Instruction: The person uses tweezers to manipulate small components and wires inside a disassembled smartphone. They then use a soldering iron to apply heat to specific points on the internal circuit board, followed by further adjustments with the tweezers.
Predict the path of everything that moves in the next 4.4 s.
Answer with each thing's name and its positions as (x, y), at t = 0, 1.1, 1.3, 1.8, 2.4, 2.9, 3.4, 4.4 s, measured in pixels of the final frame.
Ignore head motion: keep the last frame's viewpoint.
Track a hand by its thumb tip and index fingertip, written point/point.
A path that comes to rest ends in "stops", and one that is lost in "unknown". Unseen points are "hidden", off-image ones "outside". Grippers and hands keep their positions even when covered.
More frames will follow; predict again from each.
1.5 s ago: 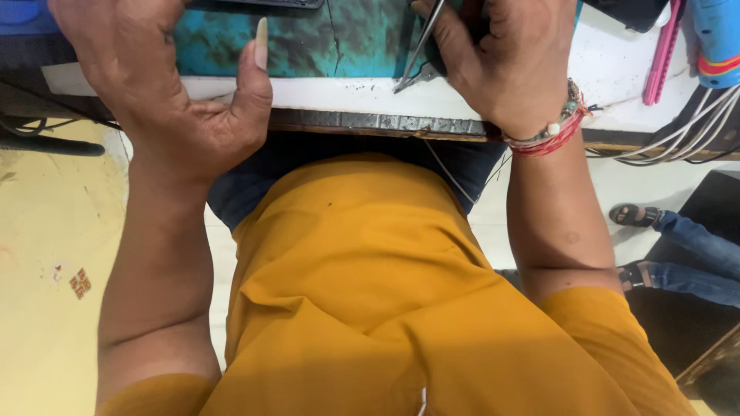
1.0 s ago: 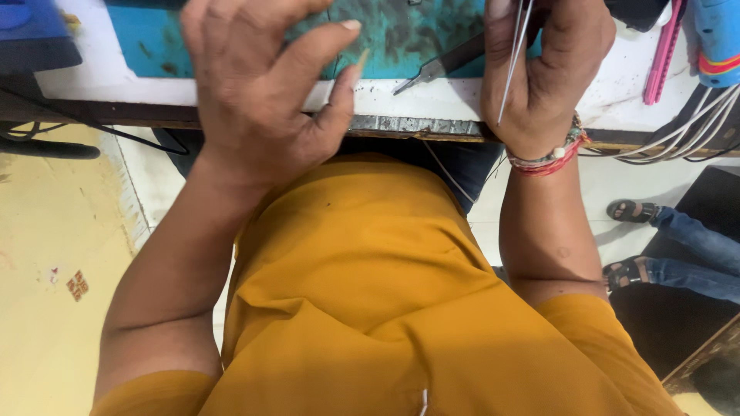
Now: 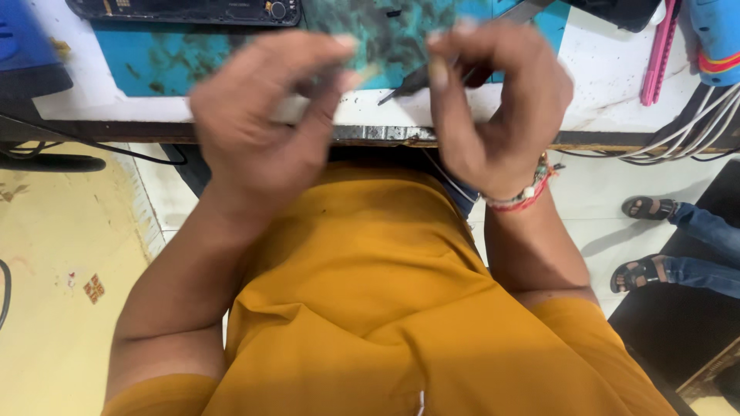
metal tweezers: (310, 84) (306, 13) (303, 13) (306, 17) (307, 18) (302, 17) (306, 20) (298, 22)
tiny black phone component: (393, 14) (378, 15) (372, 14) (370, 22) (370, 22) (366, 15) (367, 21) (385, 31)
left hand: (350, 78)/(348, 47) (321, 19)/outside (321, 19)/outside (329, 21)/(313, 6) (326, 23)/(310, 8) (317, 27)/(294, 14) (325, 27)/(310, 16) (314, 31)/(289, 17)
right hand: (432, 56)/(450, 35) (399, 14)/(427, 5) (386, 11)/(415, 2) (395, 23)/(412, 12) (392, 20)/(403, 9) (391, 15)/(420, 5) (395, 26)/(410, 16) (403, 24)/(434, 13)

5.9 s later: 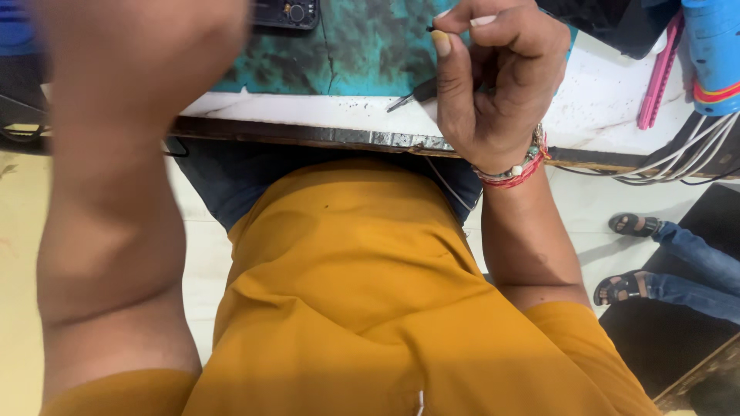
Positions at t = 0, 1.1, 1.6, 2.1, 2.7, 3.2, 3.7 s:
tiny black phone component: (430, 28) hidden (415, 58) (391, 91) (388, 94) (391, 104) (393, 104)
right hand: (447, 31)/(490, 23) (414, 42)/(453, 4) (430, 60)/(461, 23) (409, 75)/(450, 19) (403, 90)/(454, 39) (406, 105)/(467, 59) (411, 98)/(463, 65)

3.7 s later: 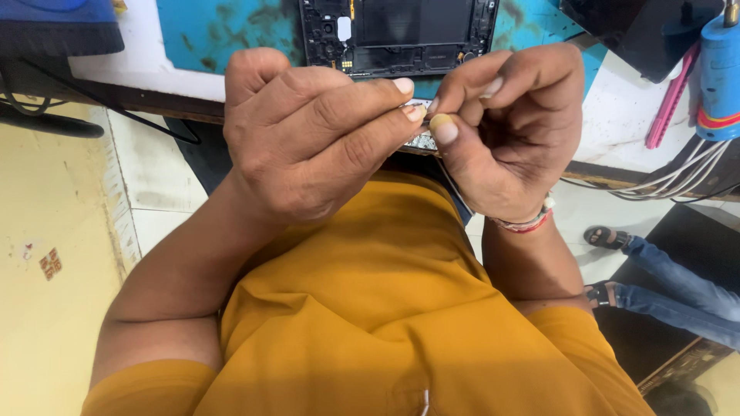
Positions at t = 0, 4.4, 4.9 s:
disassembled black smartphone: (399, 32) (374, 55) (384, 66)
left hand: (401, 124)/(417, 108) (361, 92)/(337, 27) (338, 106)/(320, 24)

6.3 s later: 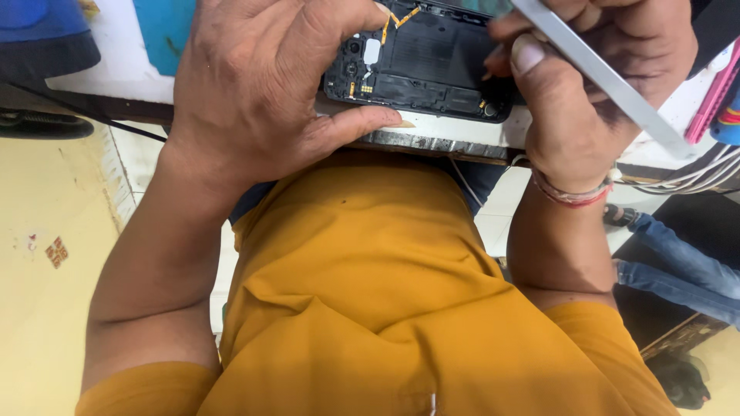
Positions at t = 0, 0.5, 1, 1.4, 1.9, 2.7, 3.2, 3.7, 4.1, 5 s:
metal tweezers: (595, 69) (512, 98) (510, 95) (517, 78) (518, 72) (530, 70) (528, 72) (531, 73) (544, 57) (494, 5)
left hand: (369, 123)/(354, 29) (378, 123)/(357, 30) (375, 122)/(354, 26) (368, 127)/(372, 19) (365, 131)/(376, 27) (364, 125)/(361, 17) stops
right hand: (528, 44)/(540, 23) (462, 69)/(476, 51) (465, 65)/(471, 47) (464, 51)/(476, 38) (466, 38)/(475, 28) (464, 36)/(475, 25) (465, 39)/(476, 28) (466, 37)/(474, 26) (485, 29)/(501, 8) (460, 13)/(477, 7)

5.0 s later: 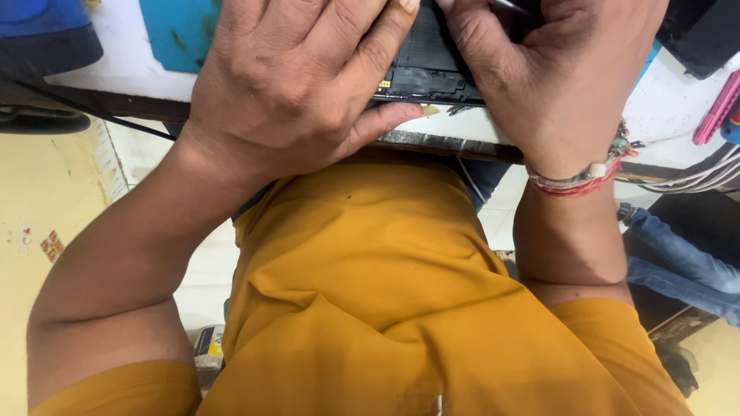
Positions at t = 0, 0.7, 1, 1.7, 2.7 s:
disassembled black smartphone: (425, 52) (436, 50) (441, 47) (435, 49) (448, 49)
metal tweezers: (509, 5) (618, 41) (700, 11) hidden hidden
right hand: (474, 12)/(492, 6) (508, 30)/outside outside outside (558, 12)/(569, 14)

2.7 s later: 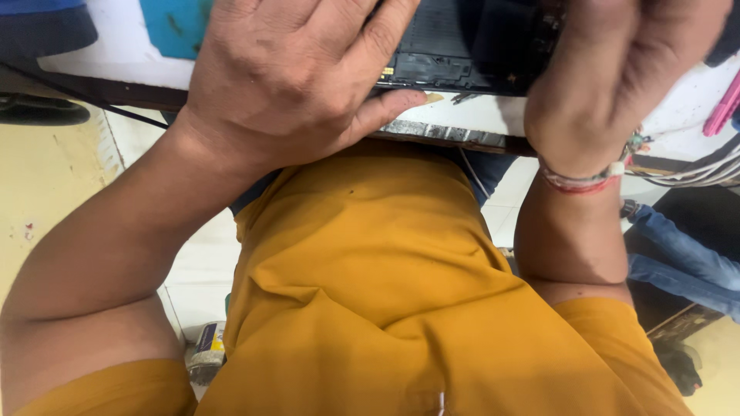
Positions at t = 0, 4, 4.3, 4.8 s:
disassembled black smartphone: (451, 40) (451, 51) (448, 51) (431, 54)
metal tweezers: hidden hidden (676, 33) (596, 67)
right hand: (564, 1)/(575, 3) outside (545, 9)/(612, 2) (492, 11)/(508, 18)

